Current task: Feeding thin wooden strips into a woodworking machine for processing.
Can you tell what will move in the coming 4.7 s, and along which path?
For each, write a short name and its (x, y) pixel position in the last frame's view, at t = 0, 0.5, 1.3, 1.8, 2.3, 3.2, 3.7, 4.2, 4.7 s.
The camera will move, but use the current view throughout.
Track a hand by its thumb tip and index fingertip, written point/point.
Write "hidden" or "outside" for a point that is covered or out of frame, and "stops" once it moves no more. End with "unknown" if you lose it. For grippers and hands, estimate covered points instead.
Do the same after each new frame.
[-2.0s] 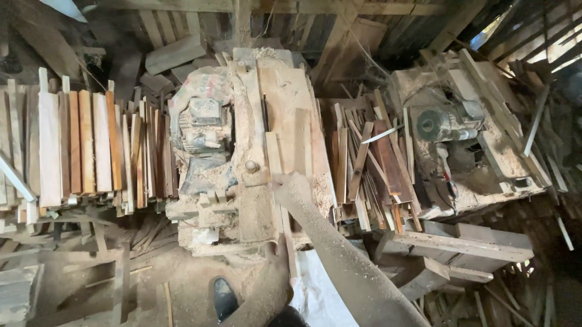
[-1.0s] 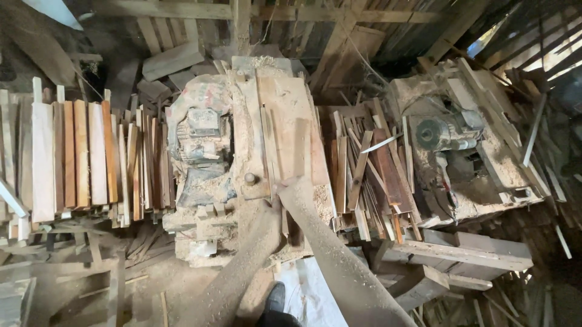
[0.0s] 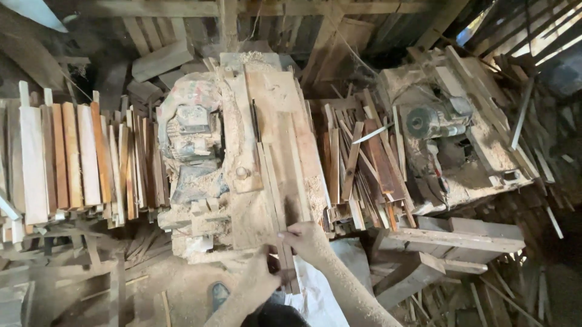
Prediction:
pale wooden strip with a white face: (276, 211) (280, 211) (267, 188) (260, 166) (259, 150) (279, 203) (269, 201) (263, 169) (260, 150)
left hand: (292, 273)/(280, 258) (295, 265)/(286, 259) (275, 277)/(273, 228) (269, 239)/(266, 199) (268, 215)/(265, 194) (287, 254)/(287, 258) (287, 292)/(274, 241) (272, 253)/(270, 207) (266, 210)/(267, 185)
right hand: (278, 234)/(299, 245) (286, 191)/(288, 192) (267, 182)/(266, 192) (265, 187)/(265, 195) (264, 175)/(267, 178) (274, 187)/(273, 191) (270, 191)/(267, 188) (265, 177)/(265, 183) (263, 174)/(265, 173)

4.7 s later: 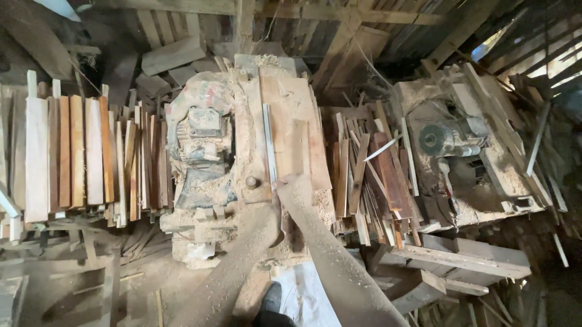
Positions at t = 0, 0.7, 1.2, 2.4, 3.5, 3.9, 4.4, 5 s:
pale wooden strip with a white face: (271, 159) (270, 143) (277, 212) (329, 192) (311, 155) stops
second pale wooden strip with a white face: (301, 156) (301, 156) (301, 156) (301, 156) (290, 224) (287, 229) (277, 216) (273, 183)
left hand: (272, 221)/(275, 196) (276, 207)/(270, 180) (279, 276)/(281, 275) (318, 222)/(308, 230) (298, 255)/(305, 260) (297, 273)/(294, 276) (296, 305)/(280, 255) (278, 274)/(282, 228)
right hand: (272, 185)/(275, 183) (274, 166)/(275, 166) (279, 243)/(292, 255) (340, 223)/(327, 227) (282, 206)/(292, 221) (278, 209)/(274, 205) (279, 203)/(284, 214) (277, 184)/(277, 188)

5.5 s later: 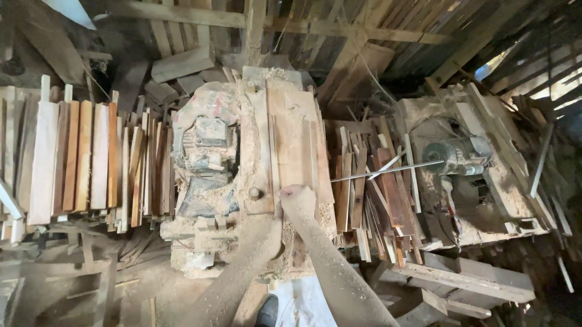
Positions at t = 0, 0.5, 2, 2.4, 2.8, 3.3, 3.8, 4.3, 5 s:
pale wooden strip with a white face: (314, 162) (314, 162) (314, 162) (314, 162) (314, 162) (314, 162) (314, 162) (301, 192) (50, 167)
second pale wooden strip with a white face: (275, 168) (279, 228) (279, 214) (275, 190) (274, 170) (274, 177) (311, 226) (314, 215) (39, 172)
thin tan offcut sliver: hidden hidden hidden hidden hidden hidden (349, 180) (365, 160) (365, 160)
left hand: (272, 234)/(277, 211) (284, 291)/(275, 277) (279, 308)/(282, 255) (277, 267)/(278, 226) (273, 235)/(275, 208) (281, 259)/(271, 231) (301, 290)/(296, 292) (303, 260)/(298, 258) (71, 232)/(67, 232)
right hand: (271, 198)/(271, 197) (288, 250)/(291, 259) (281, 201)/(277, 213) (279, 220)/(276, 226) (275, 200)/(273, 199) (282, 205)/(280, 210) (344, 218)/(339, 224) (303, 255)/(299, 258) (74, 229)/(78, 226)

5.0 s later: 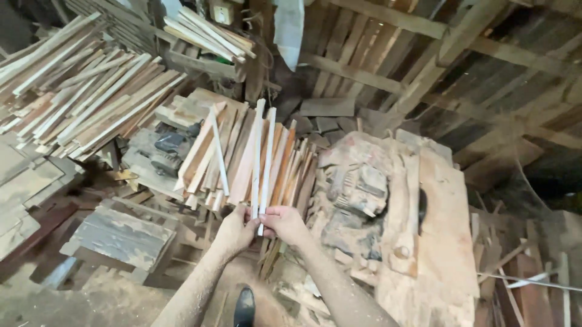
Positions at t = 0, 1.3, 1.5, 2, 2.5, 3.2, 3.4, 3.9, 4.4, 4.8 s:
left hand: (260, 220)/(254, 219) (450, 294)/(450, 286) (479, 309)/(479, 297) (477, 307)/(467, 297) (490, 305)/(481, 296) (481, 312)/(466, 300) (483, 313)/(468, 301) (487, 315)/(468, 303) (484, 316)/(465, 301) (485, 314)/(462, 299)
right hand: (262, 218)/(261, 216) (459, 297)/(449, 282) (469, 302)/(468, 289) (442, 314)/(457, 316) (445, 322)/(449, 326) (441, 317)/(435, 319) (464, 326)/(453, 326) (462, 304)/(453, 312) (447, 292)/(456, 311) (475, 298)/(466, 307)

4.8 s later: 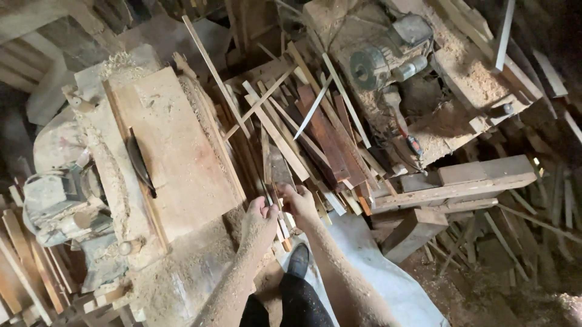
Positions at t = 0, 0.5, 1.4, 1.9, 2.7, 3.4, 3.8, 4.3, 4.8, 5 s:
thick yellow-brown wooden block: (276, 171) (263, 178) (269, 204) (262, 202) (259, 178) (275, 174) (263, 172) (249, 178) (242, 187) (242, 187)
flat orange-brown wooden slat: hidden hidden hidden hidden hidden hidden hidden (286, 171) (272, 190) (272, 196)
left hand: (277, 203)/(265, 198) (285, 196)/(287, 199) (280, 224)/(281, 222) (274, 228)/(279, 229) (292, 212)/(261, 205) (276, 211)/(265, 194) (286, 205)/(274, 191) (275, 189)/(267, 191) (267, 198)/(283, 210) (272, 227)/(288, 231)
right hand: (276, 185)/(283, 192) (286, 225)/(283, 210) (276, 188)/(274, 192) (279, 184)/(267, 188) (291, 205)/(296, 208) (295, 212)/(296, 208) (300, 191)/(301, 197) (302, 207)/(306, 216) (294, 188)/(287, 203) (272, 183)/(267, 185)

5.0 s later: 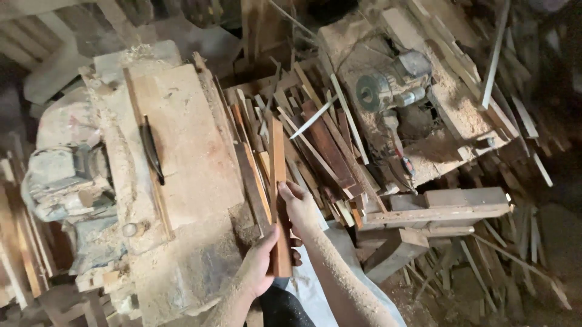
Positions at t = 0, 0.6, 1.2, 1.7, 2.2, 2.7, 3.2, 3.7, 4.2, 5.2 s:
flat orange-brown wooden slat: (279, 195) (210, 272) (191, 267) (196, 247) (180, 239) (171, 212) (165, 187) (183, 277) (149, 235) (194, 240)
left hand: (278, 223)/(290, 230) (213, 319)/(227, 312) outside/(188, 308) (218, 306)/(216, 281) (206, 314)/(195, 269) (198, 297)/(187, 252) (184, 267)/(172, 223) outside (164, 324)/(167, 294) outside/(198, 288)
right hand: (280, 184)/(274, 186) (208, 254)/(208, 239) (189, 242)/(191, 230) (174, 243)/(179, 225) (173, 218)/(178, 227) (185, 230)/(200, 242) (170, 202)/(180, 190) (200, 288)/(210, 291) (155, 238)/(172, 260) (196, 209)/(202, 222)

